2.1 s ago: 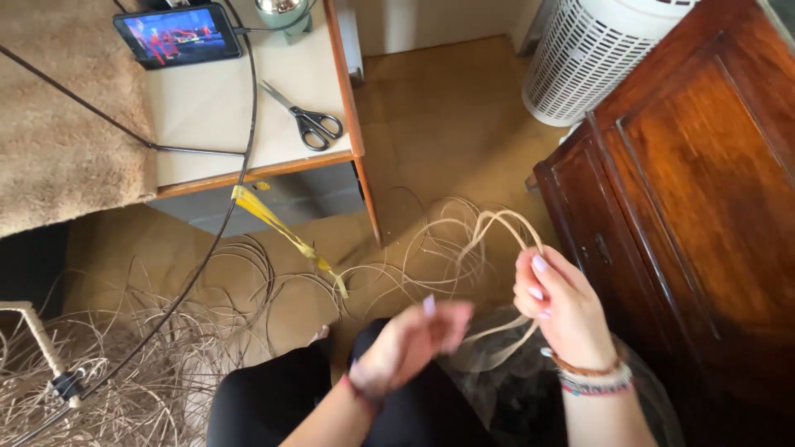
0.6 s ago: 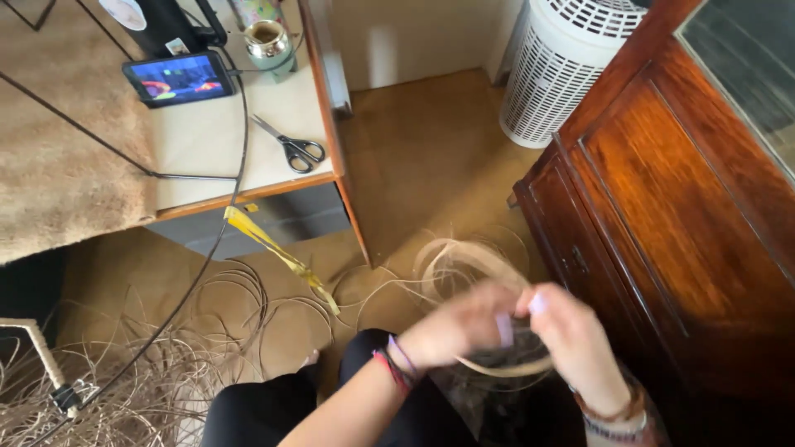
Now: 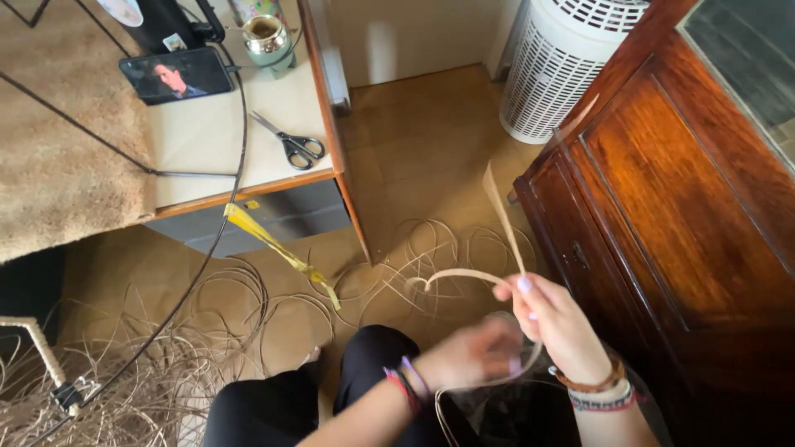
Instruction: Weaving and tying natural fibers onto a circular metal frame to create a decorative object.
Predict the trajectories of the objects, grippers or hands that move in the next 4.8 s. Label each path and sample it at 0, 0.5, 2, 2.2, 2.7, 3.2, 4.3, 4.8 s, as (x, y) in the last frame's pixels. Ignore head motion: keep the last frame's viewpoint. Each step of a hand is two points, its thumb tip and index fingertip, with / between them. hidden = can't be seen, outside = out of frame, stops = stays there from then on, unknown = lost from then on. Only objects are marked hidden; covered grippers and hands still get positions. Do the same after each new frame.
long tan fiber cord: (519, 273) (459, 283) (492, 271) (482, 272) (501, 276) (470, 338) (376, 308) (324, 373)
left hand: (509, 359)/(515, 342) (434, 227)/(449, 238) (491, 339)/(491, 348) (470, 366)/(484, 338) (450, 297)/(473, 286) (448, 308)/(480, 294) (298, 339)/(312, 321) (296, 406)/(270, 332)
right hand: (523, 285)/(500, 296) (555, 363)/(556, 382) (513, 258)/(499, 275) (501, 272)/(497, 297) (486, 309)/(476, 313) (478, 339)/(460, 339) (449, 324)/(441, 318) (351, 373)/(345, 368)

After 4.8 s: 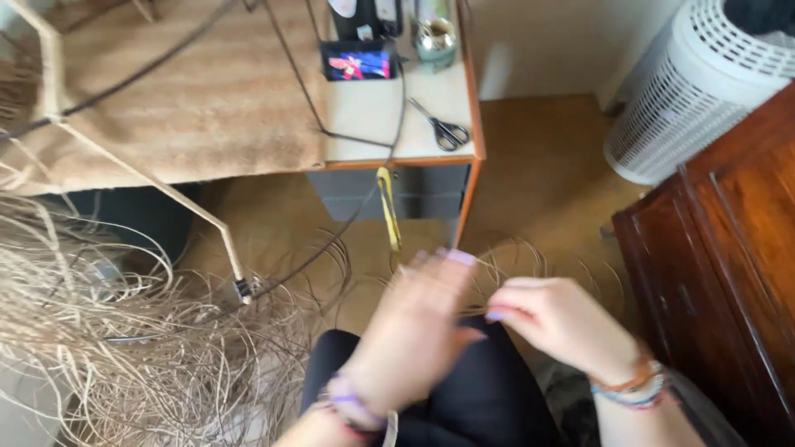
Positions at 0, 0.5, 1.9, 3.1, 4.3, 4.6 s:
long tan fiber cord: (478, 310) (420, 278) (401, 254) (293, 197) (63, 23) (37, 5)
left hand: (460, 328)/(457, 261) (343, 324)/(330, 290) (371, 289)/(372, 250) (235, 234)/(248, 212) outside outside
right hand: (504, 315)/(497, 311) (530, 289)/(520, 284) (432, 261)/(427, 257) (347, 176)/(347, 182) outside outside

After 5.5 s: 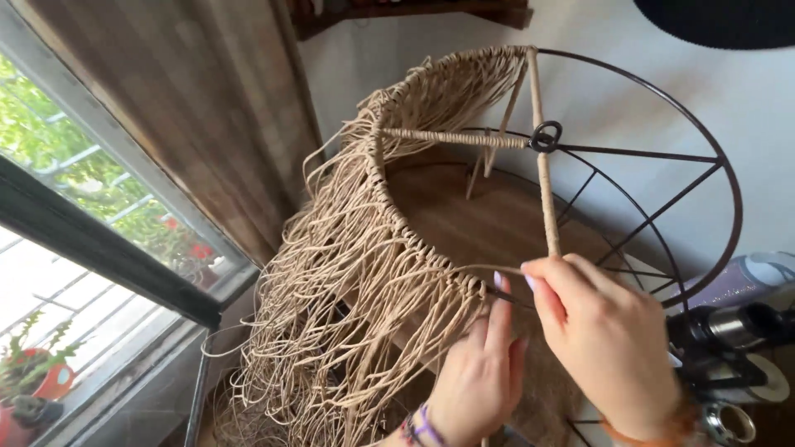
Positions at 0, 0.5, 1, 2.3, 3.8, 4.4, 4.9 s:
long tan fiber cord: (494, 268) (522, 343) (512, 339) (525, 318) (492, 317) (493, 326) (492, 333)
left hand: (520, 342)/(501, 284) (510, 373)/(517, 357) (502, 422)/(508, 408) (520, 315)/(503, 317) (488, 343)/(480, 347) (464, 359)/(462, 356) (495, 375)/(470, 308)
right hand: (546, 283)/(535, 271) (552, 387)/(524, 366) (514, 405)/(488, 347) (549, 349)/(550, 330) (497, 335)/(494, 326) (505, 354)/(498, 341) (510, 366)/(499, 360)

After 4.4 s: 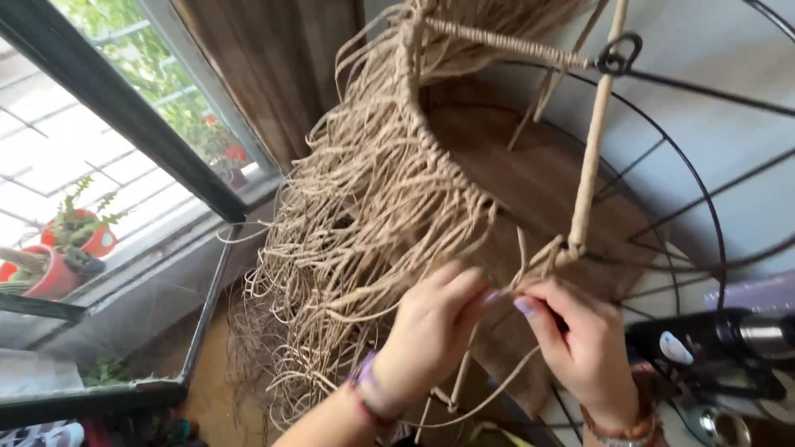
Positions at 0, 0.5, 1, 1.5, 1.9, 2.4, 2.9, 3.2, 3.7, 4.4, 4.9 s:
long tan fiber cord: (519, 279) (518, 286) (507, 291) (496, 294) (489, 296) (487, 298) (500, 303) (502, 299) (496, 300) (501, 292) (501, 303)
left hand: (481, 307)/(479, 303) (518, 329)/(504, 254) (497, 327)/(484, 335) (466, 361)/(456, 326) (407, 358)/(397, 359) (443, 334)/(433, 331) (480, 326)/(467, 333) (481, 340)/(469, 310) (460, 348)/(452, 327) (489, 316)/(479, 313) (482, 329)/(478, 329)
right hand: (525, 310)/(520, 296) (527, 323)/(515, 314) (511, 320)/(505, 302) (514, 312)/(505, 301) (514, 317)/(507, 309) (516, 315)/(502, 313) (522, 322)/(504, 317) (522, 324)/(505, 318) (520, 319)/(502, 316) (523, 312)/(503, 310) (525, 320)/(506, 316)

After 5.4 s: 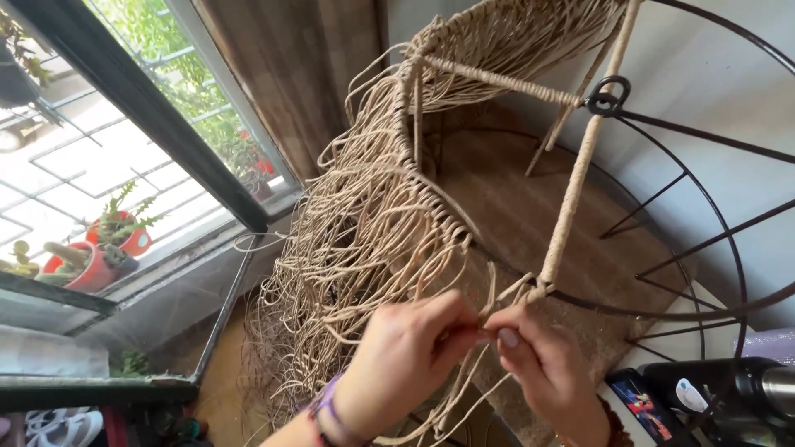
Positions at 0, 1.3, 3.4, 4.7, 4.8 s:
long tan fiber cord: (488, 317) (485, 323) (507, 340) (458, 318) (442, 320)
left hand: (472, 333)/(462, 338) (421, 367)/(413, 328) (449, 390)/(472, 370) (389, 352)/(402, 356) (350, 340)/(357, 364)
right hand: (507, 339)/(490, 333) (499, 336)/(486, 335) (496, 383)/(482, 390) (528, 286)/(529, 237) (528, 283)/(531, 230)

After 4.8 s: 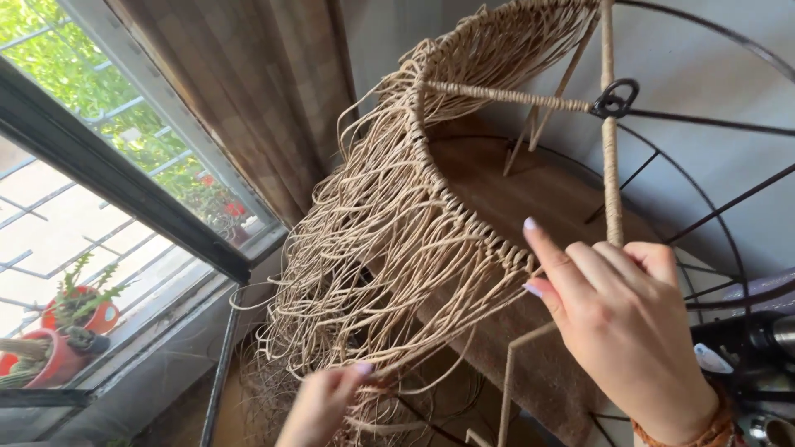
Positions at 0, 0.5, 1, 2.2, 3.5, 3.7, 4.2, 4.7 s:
long tan fiber cord: (453, 329) (419, 362) (405, 346) hidden hidden hidden hidden hidden
left hand: (362, 364)/(373, 387) (288, 343)/(265, 339) (282, 320)/(270, 313) outside outside outside outside outside
right hand: (534, 280)/(530, 227) (469, 379)/(459, 339) (439, 410)/(416, 379) outside outside outside outside outside

